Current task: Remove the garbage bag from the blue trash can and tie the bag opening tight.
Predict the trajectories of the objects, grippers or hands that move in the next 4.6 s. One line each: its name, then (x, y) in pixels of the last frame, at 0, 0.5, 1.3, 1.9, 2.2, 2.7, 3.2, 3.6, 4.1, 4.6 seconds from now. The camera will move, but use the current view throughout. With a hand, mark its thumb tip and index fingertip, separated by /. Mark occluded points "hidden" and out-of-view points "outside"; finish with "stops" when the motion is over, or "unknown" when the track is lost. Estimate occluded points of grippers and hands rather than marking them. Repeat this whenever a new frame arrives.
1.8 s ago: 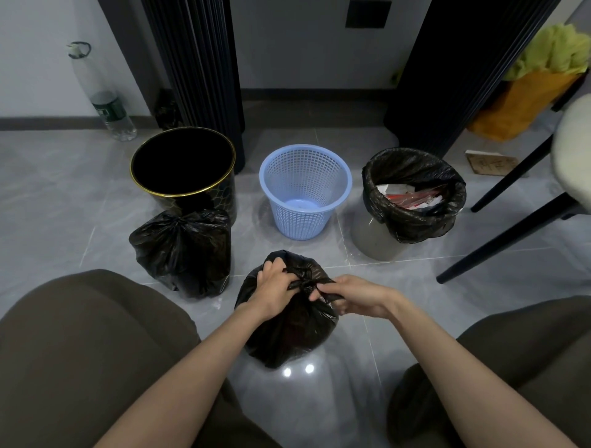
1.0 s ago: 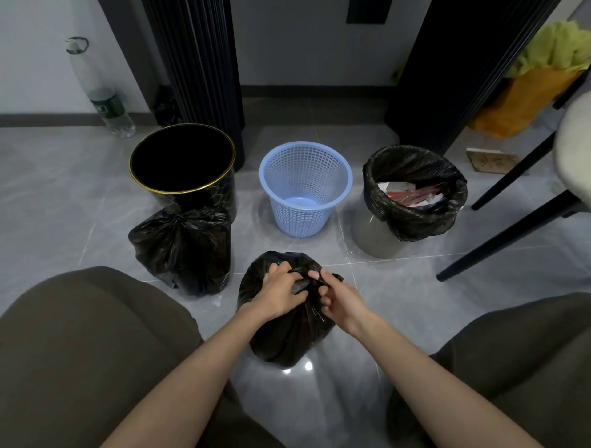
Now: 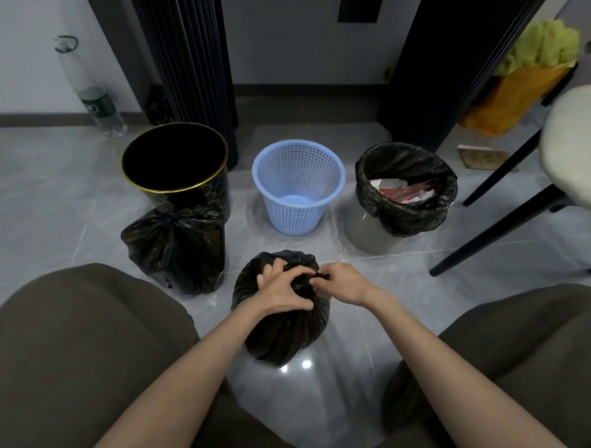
black garbage bag: (283, 312) (281, 311) (282, 313) (283, 315) (283, 315) (283, 314) (290, 311) (293, 313) stops
left hand: (312, 304)/(317, 274) (292, 287)/(285, 296) (302, 287)/(297, 282) (303, 285)/(297, 289) (303, 285)/(298, 292) (303, 284)/(304, 284) (287, 274)/(280, 233) (288, 262)/(298, 272) (305, 273)/(302, 289) (298, 273)/(303, 284)
right hand: (312, 279)/(318, 288) (334, 244)/(341, 254) (316, 267)/(301, 273) (315, 270)/(308, 278) (310, 279)/(320, 297) (325, 261)/(324, 269) (323, 271)/(319, 264) (320, 272)/(323, 265) (312, 275)/(307, 282) (315, 263)/(317, 276)

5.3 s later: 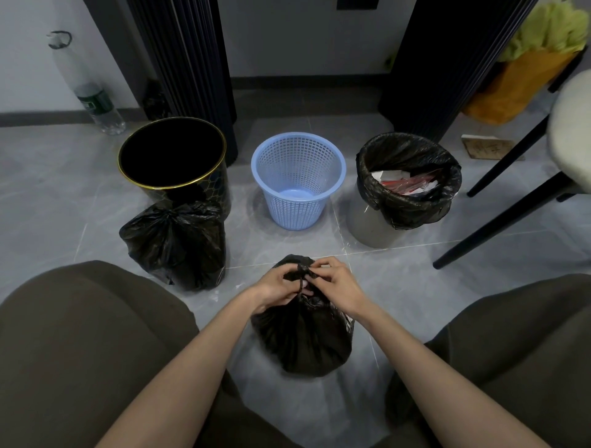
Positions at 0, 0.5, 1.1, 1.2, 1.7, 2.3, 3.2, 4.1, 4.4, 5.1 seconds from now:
left hand: (306, 282)/(311, 276) (266, 279)/(269, 280) (293, 260)/(297, 266) (289, 263)/(293, 270) (311, 282)/(313, 273) (300, 268)/(308, 272) (284, 277)/(294, 283) (306, 272)/(308, 273) (305, 273)/(298, 259) (308, 300)/(303, 317)
right hand: (306, 277)/(300, 276) (350, 288)/(345, 291) (342, 267)/(338, 275) (347, 273)/(341, 279) (330, 254)/(322, 267) (309, 282)/(310, 272) (302, 284)/(298, 289) (308, 301)/(306, 315) (307, 286)/(309, 306) (310, 296)/(312, 291)

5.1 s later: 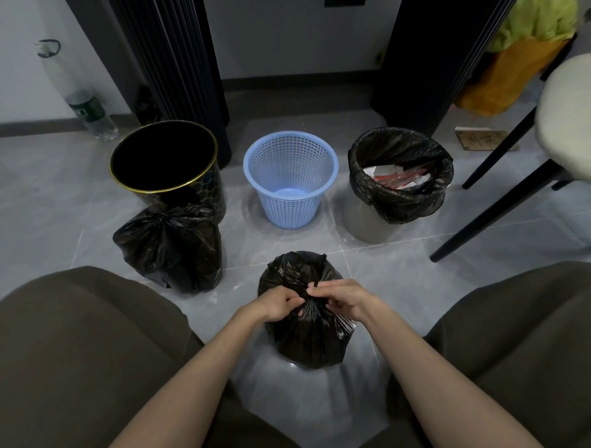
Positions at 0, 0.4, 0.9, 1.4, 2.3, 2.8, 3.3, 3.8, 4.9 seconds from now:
black garbage bag: (307, 312) (309, 309) (308, 313) (302, 311) (306, 310) (307, 309) (309, 311) (307, 311) (298, 296)
left hand: (303, 298)/(299, 314) (291, 277)/(290, 295) (293, 278)/(315, 267) (293, 270)/(299, 286) (296, 282)/(301, 284) (284, 289)/(289, 297) (301, 291)/(295, 297) (295, 289)/(289, 294) (273, 262)/(278, 249)
right hand: (305, 294)/(307, 288) (312, 292)/(314, 285) (323, 282)/(316, 287) (324, 284)/(315, 272) (308, 284)/(310, 279) (322, 287)/(325, 284) (322, 283)/(324, 280) (323, 286)/(329, 281) (306, 265)/(302, 256)

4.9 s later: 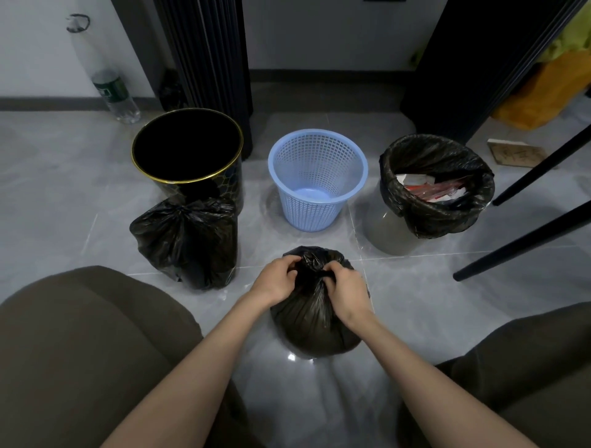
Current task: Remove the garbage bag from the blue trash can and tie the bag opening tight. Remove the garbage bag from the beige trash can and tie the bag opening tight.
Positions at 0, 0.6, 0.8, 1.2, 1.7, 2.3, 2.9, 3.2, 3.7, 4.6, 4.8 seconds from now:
black garbage bag: (312, 303) (287, 233) (274, 221) (275, 221) (271, 216) stops
black garbage bag: (437, 185) (437, 185) (437, 185) (437, 185) (437, 185) (436, 183) (417, 213) (410, 227) (415, 231) (430, 216) (426, 217)
beige trash can: (394, 228) (394, 228) (394, 228) (394, 228) (394, 228) (395, 230) (380, 264) (376, 281) (384, 276) stops
left hand: (294, 269)/(299, 255) (277, 239)/(272, 224) (266, 227)/(259, 212) (265, 218)/(258, 206) (330, 183)/(324, 164) (375, 184)/(373, 165) (370, 239)/(360, 225) (367, 272)/(361, 269) (373, 263)/(372, 265) (372, 214)/(376, 212) (375, 199)/(370, 210)
right hand: (329, 275)/(324, 265) (301, 217)/(299, 212) (286, 210)/(282, 204) (289, 213)/(287, 199) (384, 200)/(382, 182) (424, 213)/(417, 199) (407, 247)/(401, 238) (399, 264)/(394, 257) (423, 295)/(421, 295) (520, 213)/(520, 224) (520, 175)/(517, 187)

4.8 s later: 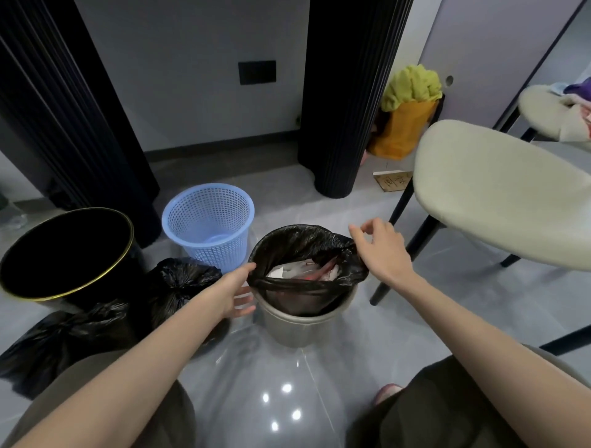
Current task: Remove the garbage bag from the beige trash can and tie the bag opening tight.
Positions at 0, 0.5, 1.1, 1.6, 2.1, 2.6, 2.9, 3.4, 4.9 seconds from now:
black garbage bag: (307, 270) (310, 270) (313, 272) (308, 281) (311, 292) (307, 301) (306, 296) (309, 291) (354, 246)
beige trash can: (301, 325) (301, 325) (301, 325) (301, 325) (301, 325) (301, 325) (301, 325) (301, 325) (296, 223)
left hand: (258, 266)/(258, 276) (247, 275)/(249, 269) (251, 247)/(259, 250) (264, 270)/(256, 280) (263, 270)/(265, 275) (265, 302)/(271, 303) (268, 318)/(276, 316) (272, 317)/(279, 314) (275, 232)/(281, 227)
right hand: (353, 225)/(360, 231) (360, 253)/(364, 257) (336, 245)/(323, 249) (313, 261)/(330, 269) (324, 252)/(311, 252) (325, 340)/(316, 294) (316, 300)/(296, 280) (290, 305)/(283, 301) (381, 173)/(373, 182)

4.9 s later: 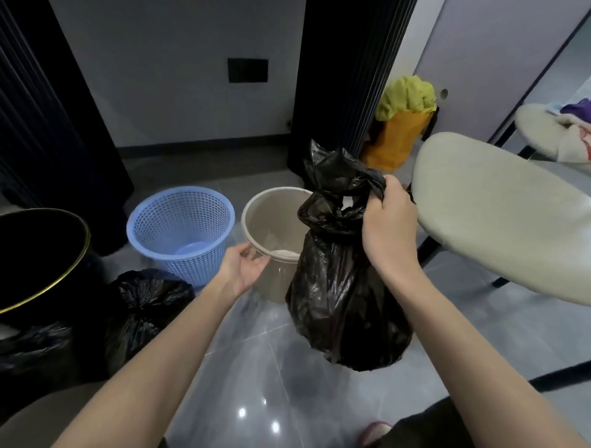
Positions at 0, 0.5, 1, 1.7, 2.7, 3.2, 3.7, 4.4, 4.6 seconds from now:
black garbage bag: (345, 272) (316, 283) (249, 389) (226, 407) (210, 431) (215, 438) (209, 447) outside outside
beige trash can: (278, 240) (277, 254) stops
left hand: (256, 246)/(263, 240) (256, 236)/(258, 224) (226, 344)/(237, 290) (126, 356)/(137, 348) (135, 355)/(148, 338) (134, 347)/(139, 348) (143, 345)/(151, 348) (149, 399)/(187, 333) (157, 408)/(177, 380)
right hand: (381, 188)/(371, 199) (344, 203)/(334, 219) (263, 306)/(254, 311) (305, 371)/(294, 349) (181, 433)/(206, 329) (168, 399)/(182, 342) (161, 397)/(174, 395) (196, 395)/(209, 393) (196, 400)/(208, 387)

